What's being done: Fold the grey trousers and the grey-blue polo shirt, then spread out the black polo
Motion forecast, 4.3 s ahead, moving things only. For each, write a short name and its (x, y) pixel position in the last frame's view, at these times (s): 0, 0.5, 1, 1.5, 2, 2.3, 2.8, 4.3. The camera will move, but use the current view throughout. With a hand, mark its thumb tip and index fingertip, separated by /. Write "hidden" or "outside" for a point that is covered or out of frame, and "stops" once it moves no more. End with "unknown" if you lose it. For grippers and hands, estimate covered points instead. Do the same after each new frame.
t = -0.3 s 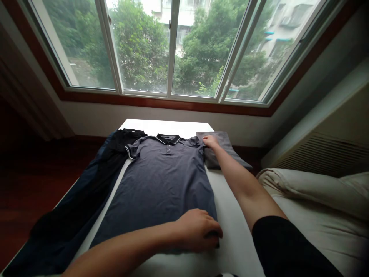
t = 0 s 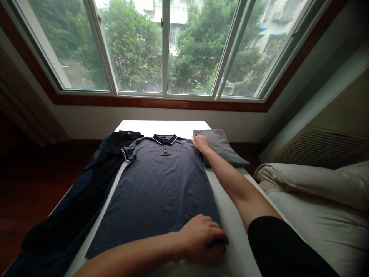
grey-blue polo shirt: (160, 189) (160, 188) (160, 188) (159, 189) (158, 187) (156, 188) (146, 187) (155, 184)
left hand: (223, 254)/(227, 246) (221, 253)/(225, 246) (218, 248)/(212, 245) (206, 257)/(207, 250) (191, 252)/(193, 248) (177, 243)/(179, 243) (167, 239)/(168, 237) (182, 234)/(185, 223)
right hand: (193, 141)/(194, 140) (178, 146)/(178, 142) (190, 143)/(195, 139) (188, 138)/(187, 138) (185, 140)/(186, 138) (177, 132)/(177, 131) unknown

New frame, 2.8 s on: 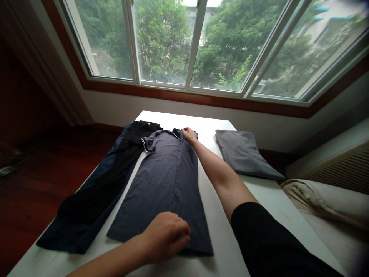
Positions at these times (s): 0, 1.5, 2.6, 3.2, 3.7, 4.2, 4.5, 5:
grey-blue polo shirt: (167, 183) (173, 180) (180, 190) (180, 194) (179, 197) (177, 194) stops
left hand: (188, 244)/(188, 241) (202, 241)/(206, 230) (227, 270)/(237, 243) (174, 220)/(184, 201) (184, 247)/(189, 217) unknown

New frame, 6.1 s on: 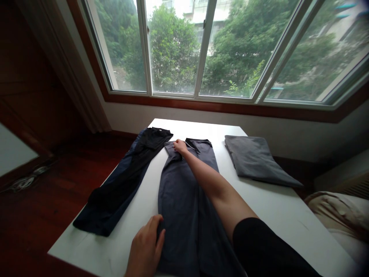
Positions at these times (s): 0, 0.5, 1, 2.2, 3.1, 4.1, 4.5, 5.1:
grey-blue polo shirt: (189, 197) (192, 198) (201, 199) (203, 197) (209, 198) (205, 196) (198, 188) (200, 193)
left hand: (160, 228)/(164, 221) (165, 249)/(179, 238) (198, 257)/(204, 259) (211, 244)/(215, 226) outside/(238, 246) (216, 254)/(227, 227) (209, 244)/(219, 219) (212, 265)/(225, 253)
right hand: (174, 142)/(175, 144) (169, 143)/(169, 143) (193, 140)/(193, 144) (186, 152)/(188, 147) (191, 149)/(191, 144) (197, 152)/(198, 146) (192, 146)/(193, 142) (216, 183)/(209, 175)

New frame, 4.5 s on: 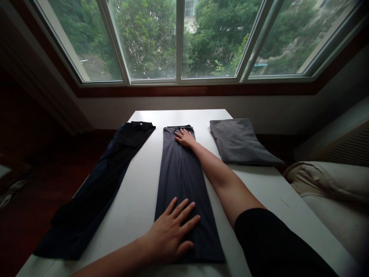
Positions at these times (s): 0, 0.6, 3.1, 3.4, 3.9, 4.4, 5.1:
grey-blue polo shirt: (183, 183) (184, 190) (196, 258) (186, 205) (185, 201) (185, 202) (180, 170)
left hand: (191, 247)/(201, 217) (190, 276)/(205, 259) (170, 232)/(179, 228) (173, 162)/(174, 166) (166, 162)/(165, 159) (181, 182)/(180, 170) (166, 155)/(167, 151)
right hand: (175, 138)/(176, 133) (198, 176)/(192, 169) unknown

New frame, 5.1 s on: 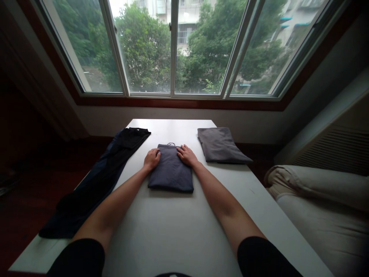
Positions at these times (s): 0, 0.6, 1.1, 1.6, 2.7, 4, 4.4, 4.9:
left hand: (159, 153)/(160, 150) (156, 176)/(158, 172) (150, 185)/(156, 190) (139, 191)/(144, 192) (169, 204)/(176, 187) (169, 196)/(172, 180) (160, 183)/(164, 172) (162, 188)/(161, 172)
right hand: (178, 153)/(177, 148) (165, 161)/(164, 156) (166, 161)/(164, 156) (167, 159)/(167, 154) (184, 155)/(185, 150) (186, 195)/(183, 199) (177, 193)/(173, 186) (165, 178)/(166, 165)

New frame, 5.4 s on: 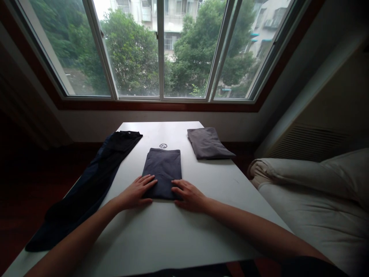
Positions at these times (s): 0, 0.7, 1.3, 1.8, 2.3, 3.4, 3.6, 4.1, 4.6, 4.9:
grey-blue polo shirt: (163, 173) (162, 173) (163, 173) (186, 186) (209, 114) (211, 140) stops
black polo shirt: (103, 172) (103, 172) (103, 172) (103, 172) (103, 172) (103, 172) (116, 160) (124, 162) (176, 180) (173, 184)
left hand: (151, 199)/(158, 182) (138, 195)/(146, 190) (140, 188)/(143, 187) (156, 148)/(155, 147) (196, 96)/(195, 97) (169, 163)/(171, 159) (133, 156)/(131, 151) (149, 162)/(146, 163) (168, 170)/(169, 171) (133, 163)/(130, 158)
right hand: (175, 203)/(170, 192) (180, 197)/(177, 197) (183, 197)/(182, 198) (221, 149)/(221, 149) (236, 93)/(235, 96) (208, 149)/(211, 144) (209, 152)/(212, 146) (208, 154)/(211, 148) (195, 158)/(194, 157) (185, 162)/(188, 162)

